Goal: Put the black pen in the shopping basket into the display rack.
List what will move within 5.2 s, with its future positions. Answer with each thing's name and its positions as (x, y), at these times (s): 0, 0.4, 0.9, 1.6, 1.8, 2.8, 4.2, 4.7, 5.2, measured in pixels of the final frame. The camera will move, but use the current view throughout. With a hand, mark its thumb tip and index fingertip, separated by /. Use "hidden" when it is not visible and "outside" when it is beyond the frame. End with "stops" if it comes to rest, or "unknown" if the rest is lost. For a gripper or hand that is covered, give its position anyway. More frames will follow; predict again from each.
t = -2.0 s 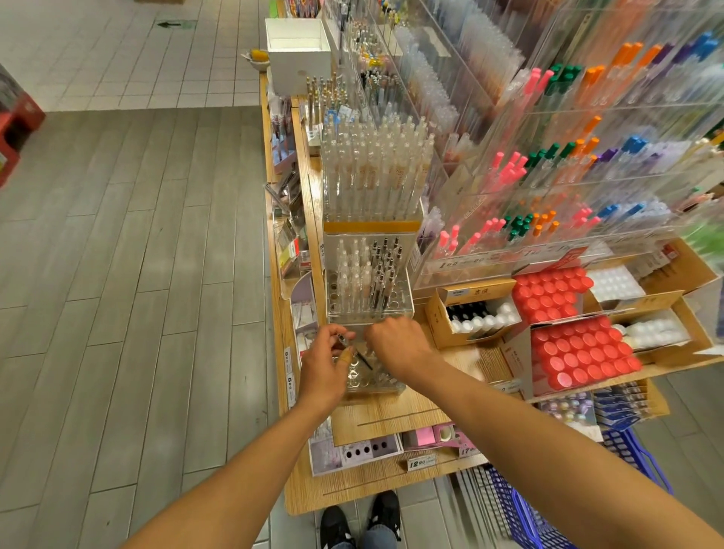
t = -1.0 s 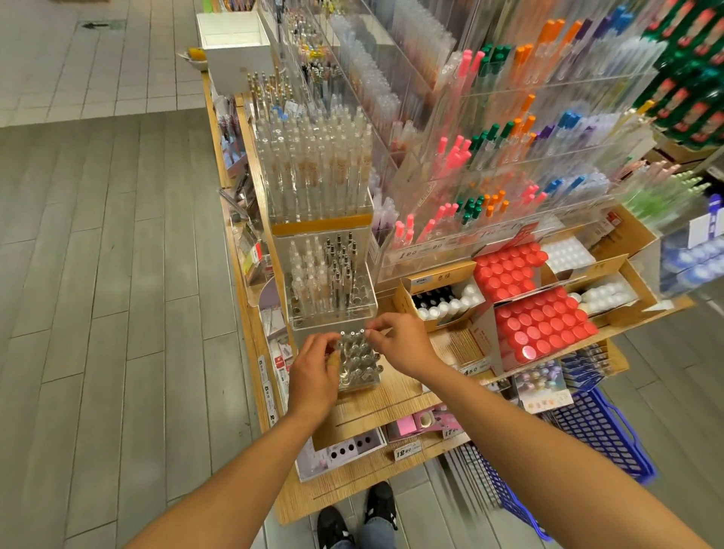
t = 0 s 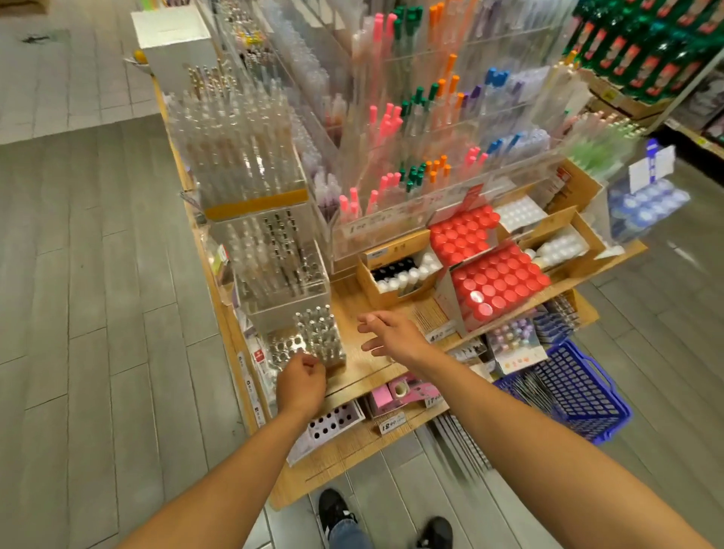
bunch of black pens: hidden (528, 391) (528, 391) (528, 391) (528, 391) (528, 391) (497, 417) (498, 420) (502, 420)
left hand: (316, 364)/(321, 364) (447, 385)/(458, 394) (559, 414)/(569, 422) (516, 390)/(522, 396) (510, 395)/(516, 398) (505, 399)/(504, 402) (511, 393)/(508, 400) (504, 399)/(506, 402) (522, 392)/(510, 402)
right hand: (368, 316)/(358, 319) (527, 365)/(504, 370) (616, 431)/(609, 432) (539, 411)/(538, 407) (532, 405)/(529, 401) (527, 409)/(528, 403) (510, 406)/(509, 404) (529, 406)/(524, 392) (513, 405)/(512, 405)

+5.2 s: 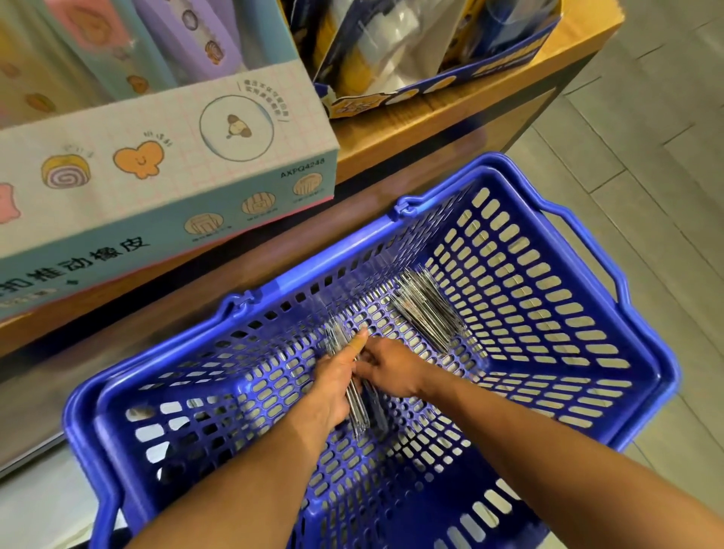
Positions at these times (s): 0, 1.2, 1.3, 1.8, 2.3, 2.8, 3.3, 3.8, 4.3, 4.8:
bunch of black pens: (351, 385) (349, 381) (350, 380) (353, 374) (350, 381) (360, 379) (369, 381) (365, 384) (368, 380) (364, 389)
left hand: (371, 327)/(360, 347) (369, 361)/(358, 361) (369, 361)/(358, 360) (375, 349)/(364, 354) (370, 339)/(328, 354) (377, 363)/(376, 363) (393, 359)/(378, 361) (387, 364)/(373, 363) (392, 349)/(373, 358) (383, 370)/(382, 372)
right hand: (350, 364)/(354, 360) (422, 326)/(416, 315) (425, 332)/(420, 311) (386, 348)/(389, 338) (360, 372)/(353, 363) (404, 341)/(403, 328) (394, 346)/(393, 346) (421, 321)/(422, 299) (386, 358)/(379, 364) (417, 328)/(413, 308)

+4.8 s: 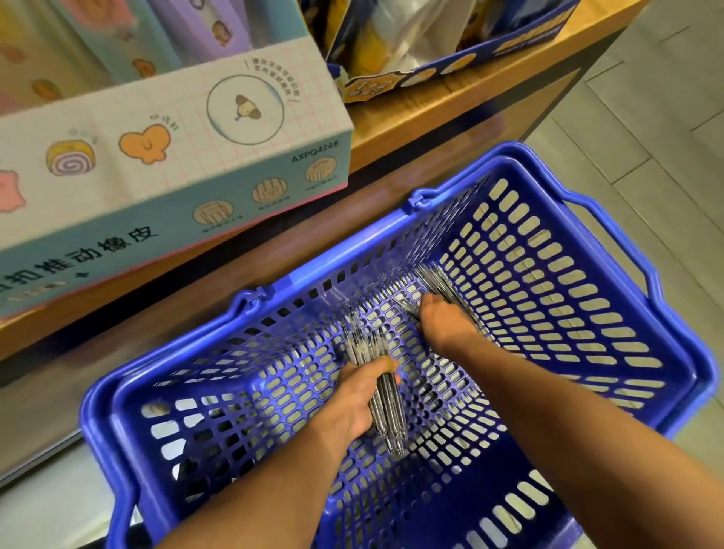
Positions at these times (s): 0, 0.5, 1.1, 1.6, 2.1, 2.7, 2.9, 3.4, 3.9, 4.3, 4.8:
bunch of black pens: (378, 387) (372, 393) (355, 523) hidden hidden hidden hidden hidden hidden hidden hidden
black pen: hidden (413, 370) outside hidden hidden hidden hidden hidden hidden hidden hidden
left hand: (398, 368)/(397, 370) (396, 375)/(394, 375) (404, 476)/(434, 493) unknown
right hand: (432, 325)/(427, 305) (402, 353)/(409, 365) (391, 548)/(427, 536) unknown

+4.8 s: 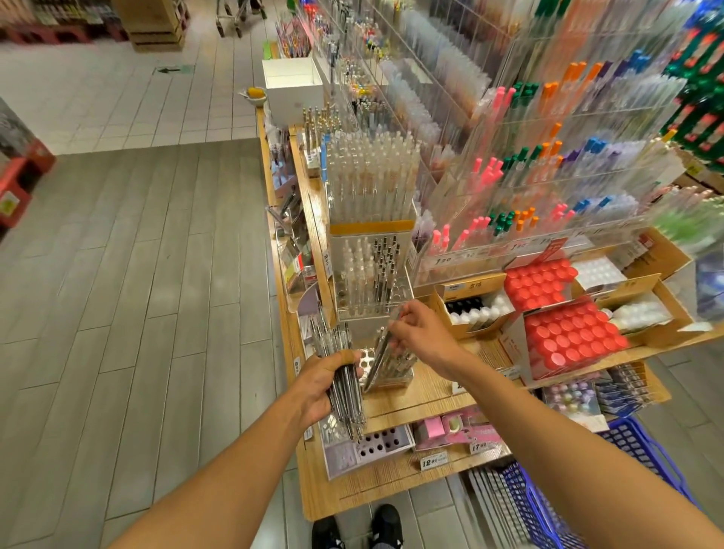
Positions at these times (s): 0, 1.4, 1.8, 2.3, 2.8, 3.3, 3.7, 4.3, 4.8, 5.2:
bunch of black pens: (340, 379) (344, 382) (325, 378) (326, 382) (334, 387) (339, 380) (325, 379) (325, 379) (340, 381) (331, 384)
black pen: hidden (357, 359) (378, 333) (372, 341) hidden hidden hidden hidden hidden hidden
black pen: hidden hidden hidden hidden hidden (350, 363) (372, 345) (371, 341) hidden hidden
black pen: hidden hidden hidden hidden hidden hidden hidden hidden (351, 362) (370, 343)
left hand: (364, 362)/(363, 363) (368, 366)/(366, 361) (350, 365)/(349, 366) (350, 364)/(350, 365) (362, 366)/(358, 362) (365, 356)/(366, 351) (349, 360)/(346, 359) (349, 360)/(343, 359) (364, 364)/(363, 354) (352, 359)/(343, 357)
right hand: (391, 326)/(391, 320) (358, 334)/(358, 341) (380, 309)/(380, 304) (376, 328)/(373, 325) (334, 338)/(345, 343) (345, 337)/(351, 344) (378, 312)/(376, 316) (382, 331)/(371, 328) (347, 338)/(350, 337) (377, 311)/(375, 313)

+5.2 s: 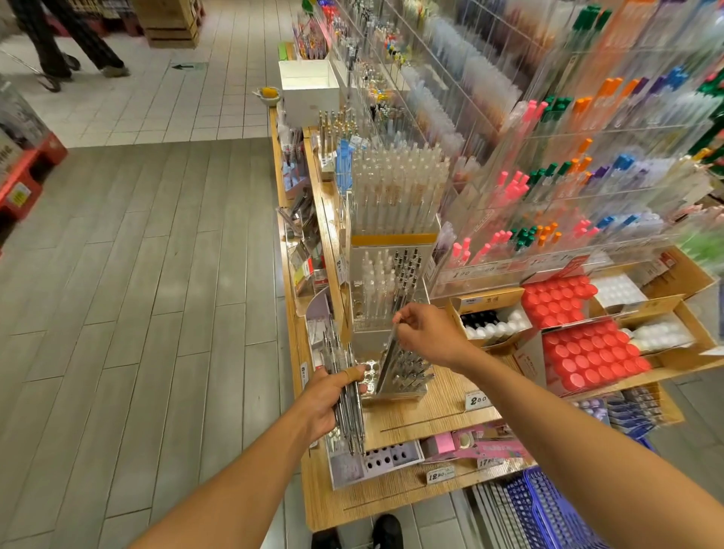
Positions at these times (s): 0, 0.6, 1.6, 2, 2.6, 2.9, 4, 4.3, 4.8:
bunch of black pens: (345, 398) (344, 401) (340, 409) (345, 406) (355, 417) (341, 425) (344, 404) (348, 401) (354, 407)
left hand: (368, 373)/(358, 370) (367, 375)/(359, 375) (358, 384)/(354, 382) (369, 382)/(362, 375) (383, 402)/(383, 391) (369, 409)/(368, 399) (369, 383)/(368, 376) (375, 382)/(371, 374) (381, 389)/(384, 383)
right hand: (396, 326)/(394, 327) (394, 346)/(392, 342) (387, 356)/(390, 356) (389, 373)/(391, 374) (375, 316)/(374, 320) (386, 321)/(388, 313) (388, 346)/(387, 347) (356, 336)/(351, 338) (370, 327)/(374, 329)

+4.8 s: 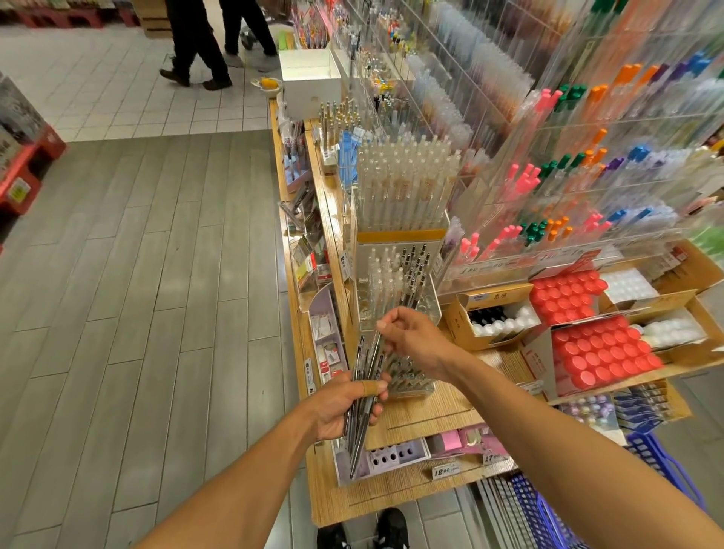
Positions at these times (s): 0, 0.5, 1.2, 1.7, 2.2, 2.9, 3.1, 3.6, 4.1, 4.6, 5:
bunch of black pens: (361, 408) (342, 420) (355, 409) (335, 425) (344, 412) (338, 419) (340, 419) (351, 400) (333, 400) (340, 402) (348, 401)
black pen: (374, 357) (389, 351) hidden hidden hidden hidden hidden hidden hidden hidden hidden
black pen: hidden hidden (364, 386) (394, 352) hidden hidden hidden hidden hidden hidden hidden
black pen: hidden hidden hidden hidden hidden hidden hidden (361, 388) (378, 353) (375, 349) hidden
left hand: (389, 389)/(391, 382) (364, 396)/(364, 392) (383, 384)/(383, 374) (360, 401)/(362, 401) (370, 389)/(369, 378) (351, 390)/(356, 394) (353, 390)/(361, 394) (370, 376)/(372, 369) (344, 373)/(354, 371) (353, 372)/(360, 370) (366, 368)/(373, 364)
right hand: (377, 326)/(381, 328) (391, 340)/(395, 341) (361, 354)/(368, 363) (395, 328)/(396, 327) (377, 359)/(380, 351) (391, 352)/(393, 355) (391, 371)/(395, 379) (363, 360)/(368, 365) (387, 330)/(382, 327) (381, 328)/(374, 326) (379, 343)/(374, 342)

